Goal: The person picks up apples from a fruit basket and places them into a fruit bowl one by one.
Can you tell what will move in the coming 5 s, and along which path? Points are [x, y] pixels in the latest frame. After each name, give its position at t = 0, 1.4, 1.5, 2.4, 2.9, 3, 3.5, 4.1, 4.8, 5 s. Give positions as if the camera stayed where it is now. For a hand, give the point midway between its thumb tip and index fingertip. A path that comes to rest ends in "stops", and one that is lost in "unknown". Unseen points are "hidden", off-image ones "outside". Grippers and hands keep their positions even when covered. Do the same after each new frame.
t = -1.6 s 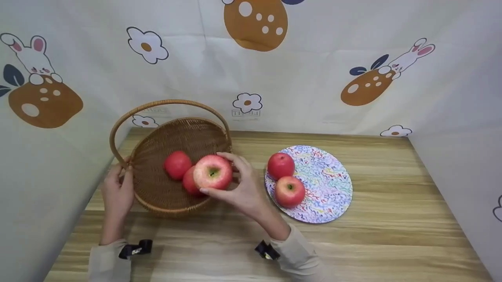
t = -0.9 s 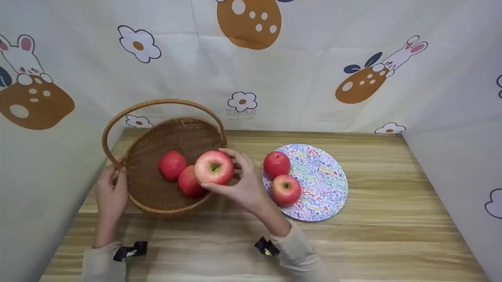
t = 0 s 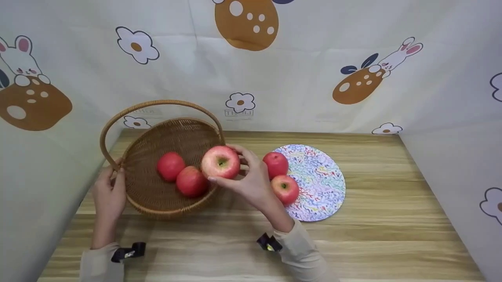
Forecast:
red and yellow apple: [220, 163] [235, 155] [236, 154] [247, 149] [252, 148] [253, 147] [258, 146] [271, 141] [282, 140] [286, 140]
right hand: [216, 163] [230, 153] [231, 153] [243, 149] [248, 148] [249, 147] [255, 145] [267, 140] [279, 138] [284, 138]

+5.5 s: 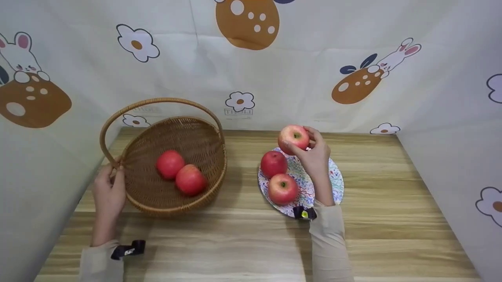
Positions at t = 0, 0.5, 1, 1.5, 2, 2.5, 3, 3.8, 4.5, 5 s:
red and yellow apple: [293, 139] [301, 141] [302, 144] [299, 147] [298, 150] stops
right hand: [292, 137] [300, 138] [301, 141] [297, 145] [295, 148] [293, 149] [293, 150] [297, 147] [298, 143] [295, 140]

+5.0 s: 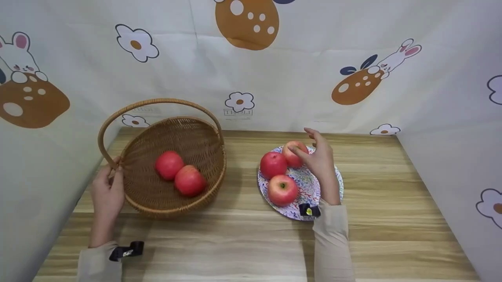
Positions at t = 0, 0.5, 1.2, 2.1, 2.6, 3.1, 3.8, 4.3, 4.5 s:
right hand: [295, 141] [290, 140] [280, 139] [264, 143] [257, 145] [247, 148] [232, 156] [225, 159] [222, 160]

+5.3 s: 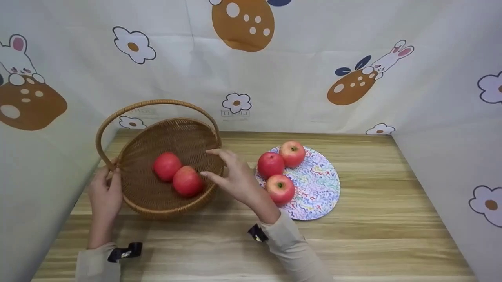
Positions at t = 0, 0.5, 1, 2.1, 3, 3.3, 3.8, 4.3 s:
right hand: [201, 164] [192, 162] [184, 160] [179, 169] [179, 179] stops

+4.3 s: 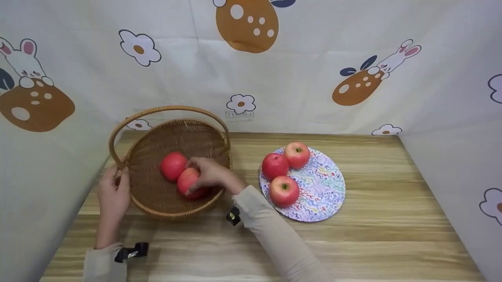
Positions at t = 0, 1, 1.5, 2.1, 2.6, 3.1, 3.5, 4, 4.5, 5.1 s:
red and yellow apple: [192, 183] [188, 181] [186, 179] [185, 182] [186, 182] [185, 181] [186, 179] [190, 177] [194, 175] [202, 177]
right hand: [185, 183] [180, 184] [177, 183] [174, 182] [178, 180] [176, 181] [179, 180] [181, 179] [185, 176] [192, 178]

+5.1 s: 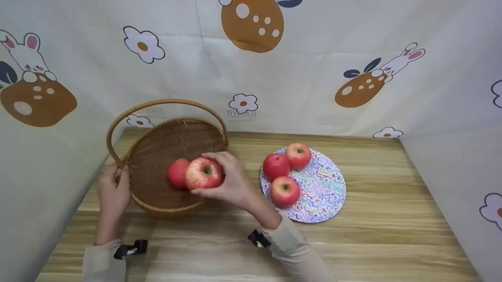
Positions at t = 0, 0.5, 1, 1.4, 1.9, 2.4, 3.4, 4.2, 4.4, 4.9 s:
red and yellow apple: [204, 175] [212, 176] [222, 178] [235, 177] [252, 176] [267, 172] [292, 168] [308, 165] stops
right hand: [194, 176] [203, 177] [212, 178] [225, 177] [243, 176] [260, 172] [285, 165] [302, 163] stops

